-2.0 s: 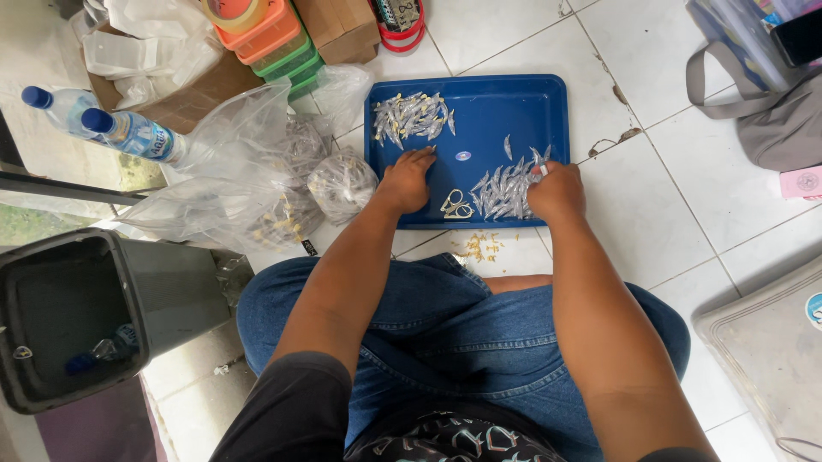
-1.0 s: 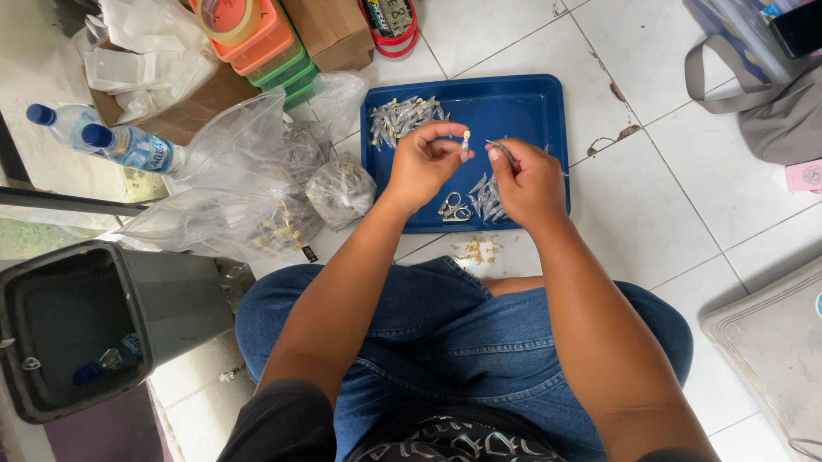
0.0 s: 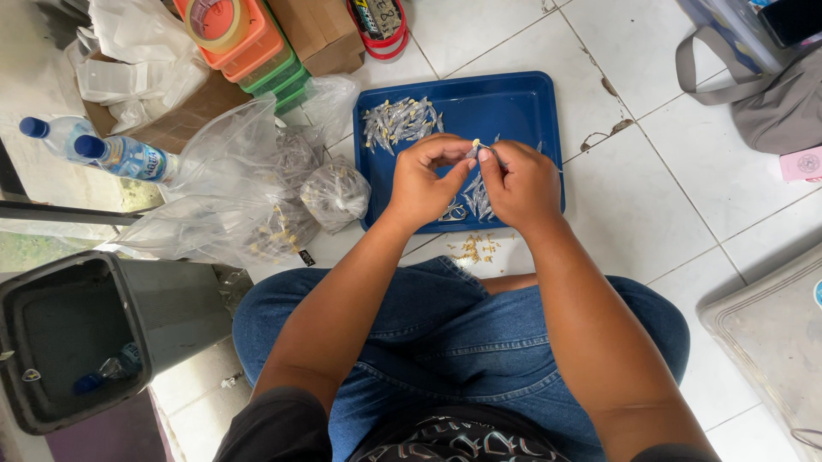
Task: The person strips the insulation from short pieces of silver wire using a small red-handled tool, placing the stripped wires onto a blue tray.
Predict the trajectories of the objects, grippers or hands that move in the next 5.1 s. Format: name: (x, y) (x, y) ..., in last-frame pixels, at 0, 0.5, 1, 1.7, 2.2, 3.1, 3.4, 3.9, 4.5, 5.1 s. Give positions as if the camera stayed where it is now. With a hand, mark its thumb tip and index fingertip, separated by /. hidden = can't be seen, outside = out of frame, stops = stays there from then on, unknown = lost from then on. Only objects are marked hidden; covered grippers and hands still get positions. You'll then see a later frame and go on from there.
small red-handled tool: (491, 150) (496, 158) (493, 163) (524, 153) (515, 159) (504, 164) (483, 185) (473, 221) (471, 224) (516, 164)
short silver wire piece: (473, 150) (468, 154) (449, 134) (479, 158) (460, 158) (434, 122) (432, 129) (434, 129) (437, 129) (461, 153)
left hand: (473, 160)/(472, 145) (455, 153)/(472, 146) (437, 136)/(453, 133) (471, 156)/(483, 151) (448, 141)/(470, 149) (420, 121)/(428, 111) (419, 123)/(431, 115) (420, 125)/(432, 115) (425, 127)/(435, 116) (452, 148)/(463, 142)
right hand: (486, 148)/(494, 175) (488, 152)/(496, 177) (486, 159)/(495, 185) (487, 155)/(489, 154) (493, 172)/(494, 170) (482, 171)/(472, 162) (462, 208)/(469, 203) (475, 239)/(472, 242) (477, 239)/(472, 242) (470, 169)/(481, 138)

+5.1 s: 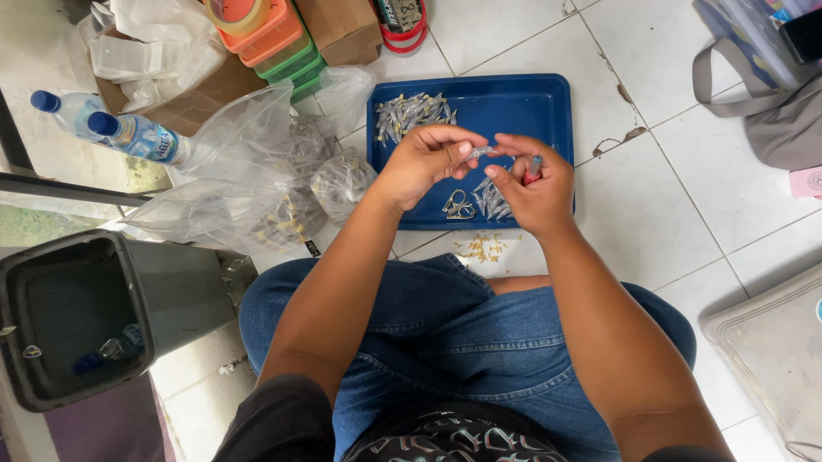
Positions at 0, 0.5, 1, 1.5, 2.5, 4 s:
small red-handled tool: (534, 166) (554, 164) (586, 155) (557, 164) (531, 150) (511, 152)
short silver wire piece: (480, 151) (473, 149) (518, 136) hidden hidden hidden
short silver wire piece: hidden hidden hidden hidden (459, 147) (483, 139)
left hand: (471, 146)/(483, 140) (464, 148)/(469, 140) (431, 126)/(432, 116) (407, 168)/(411, 140) (451, 159)/(456, 153) (496, 151)/(484, 133)
right hand: (487, 168)/(500, 137) (502, 158)/(511, 145) (536, 138)/(544, 138) (550, 181)/(542, 179) (514, 164)/(510, 153) (506, 151)/(505, 143)

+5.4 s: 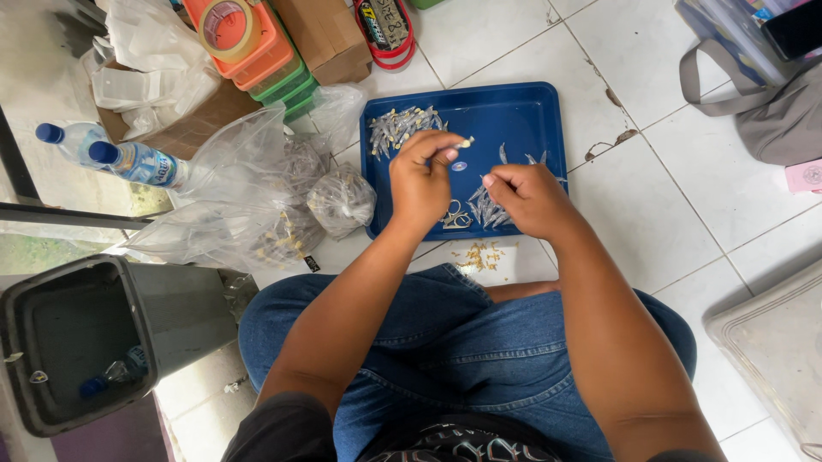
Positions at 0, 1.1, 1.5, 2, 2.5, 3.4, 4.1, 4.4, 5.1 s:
small red-handled tool: (501, 181) (515, 165) (522, 161) (488, 193) (477, 214) (486, 230) (521, 171) (564, 157) (548, 178)
short silver wire piece: (461, 145) (463, 155) (441, 130) (435, 148) (438, 151) (443, 154) (468, 175) (499, 146) hidden
left hand: (453, 145)/(463, 140) (458, 151)/(468, 150) (437, 132)/(441, 124) (420, 133)/(443, 133) (424, 136)/(445, 137) (431, 140)/(448, 139) (464, 164)/(475, 161) (427, 151)/(432, 142) (405, 169)/(405, 154)
right hand: (492, 176)/(497, 206) (506, 167)/(502, 170) (496, 167)/(503, 166) (480, 203)/(459, 193) (466, 214)/(487, 234) (490, 253)/(485, 250) (475, 175)/(485, 164) (510, 150)/(520, 142) (546, 194)/(540, 193)

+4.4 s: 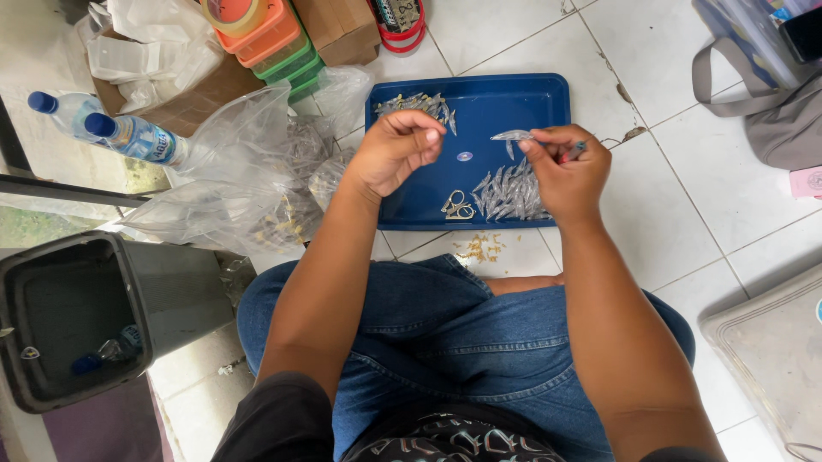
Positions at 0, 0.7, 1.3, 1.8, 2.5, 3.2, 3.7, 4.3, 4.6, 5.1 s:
small red-handled tool: (577, 149) (555, 171) (541, 160) (520, 142) (526, 146) (522, 142) (528, 144) (540, 145) (527, 148) (521, 154)
short silver wire piece: hidden hidden hidden (441, 132) (482, 130) (495, 136) (500, 141) (488, 142) (491, 140) (474, 153)
left hand: (437, 136)/(443, 127) (410, 155)/(410, 140) (414, 175)/(409, 167) (443, 140)/(442, 136) (483, 140)/(488, 128) (495, 147)/(498, 133) (494, 148)/(507, 137) (477, 133)/(497, 139) (478, 132)/(499, 135) (496, 150)/(503, 144)
right hand: (522, 139)/(533, 132) (552, 187)/(546, 185) (538, 172)/(547, 159) (521, 150)/(513, 145) (517, 139)/(511, 139) (514, 138)/(517, 140) (521, 139)/(523, 141) (534, 138)/(524, 147) (523, 142)/(513, 147) (515, 147)/(506, 147)

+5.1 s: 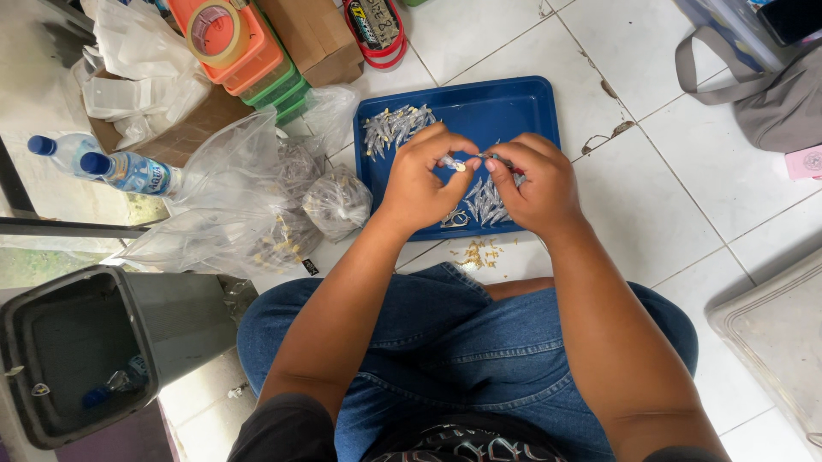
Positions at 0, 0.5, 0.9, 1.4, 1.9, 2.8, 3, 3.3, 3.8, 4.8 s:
small red-handled tool: (500, 160) (498, 154) (499, 160) (501, 169) (507, 171) (517, 174) (513, 177) (517, 172) (516, 170) (480, 235)
short silver wire piece: (452, 164) (452, 162) (453, 166) (441, 159) (450, 162) (452, 167) (449, 163) (447, 161) (434, 151) (425, 194)
left hand: (474, 159)/(479, 154) (478, 156)/(481, 151) (479, 158)/(482, 155) (467, 154)/(469, 153) (475, 155)/(479, 163) (487, 167)/(479, 173) (487, 184)/(474, 180) (487, 181)/(466, 166) (469, 168)/(449, 151) (417, 196)/(431, 199)
right hand: (493, 154)/(485, 155) (495, 151)/(487, 144) (492, 158)/(484, 159) (506, 164)/(492, 186) (490, 164)/(481, 178) (484, 167)/(485, 167) (489, 173)/(486, 177) (488, 179)/(487, 179) (501, 189)/(499, 192) (476, 247)/(477, 250)

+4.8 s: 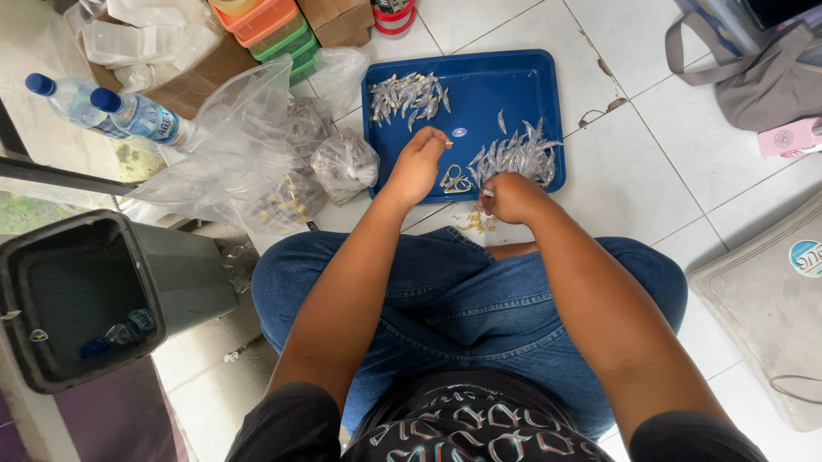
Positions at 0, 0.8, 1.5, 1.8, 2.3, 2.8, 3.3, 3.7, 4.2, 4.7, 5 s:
small red-handled tool: (488, 194) (517, 146) (518, 147) (514, 153) (511, 158) (514, 156) (514, 153) (515, 154) (511, 160) (528, 150) (531, 145)
short silver wire piece: (446, 142) (473, 138) (482, 142) (481, 143) (483, 153) (480, 153) (483, 156) (479, 155) (484, 164) (480, 151) (493, 164)
left hand: (438, 143)/(451, 148) (471, 146)/(475, 136) (479, 143)/(489, 133) (479, 144)/(489, 128) (482, 152)/(494, 135) (481, 151)/(489, 129) (487, 152)/(499, 134) (480, 153)/(495, 133) (484, 156)/(502, 146) (482, 156)/(482, 138) (492, 167)/(493, 156)
right hand: (485, 205)/(485, 209) (498, 144)/(496, 131) (498, 138)/(497, 135) (496, 144)/(490, 145) (493, 158)/(493, 161) (494, 160)/(491, 156) (496, 162)/(491, 160) (491, 165)/(488, 159) (497, 168)/(497, 171) (488, 158)/(491, 149) (496, 158)/(500, 156)

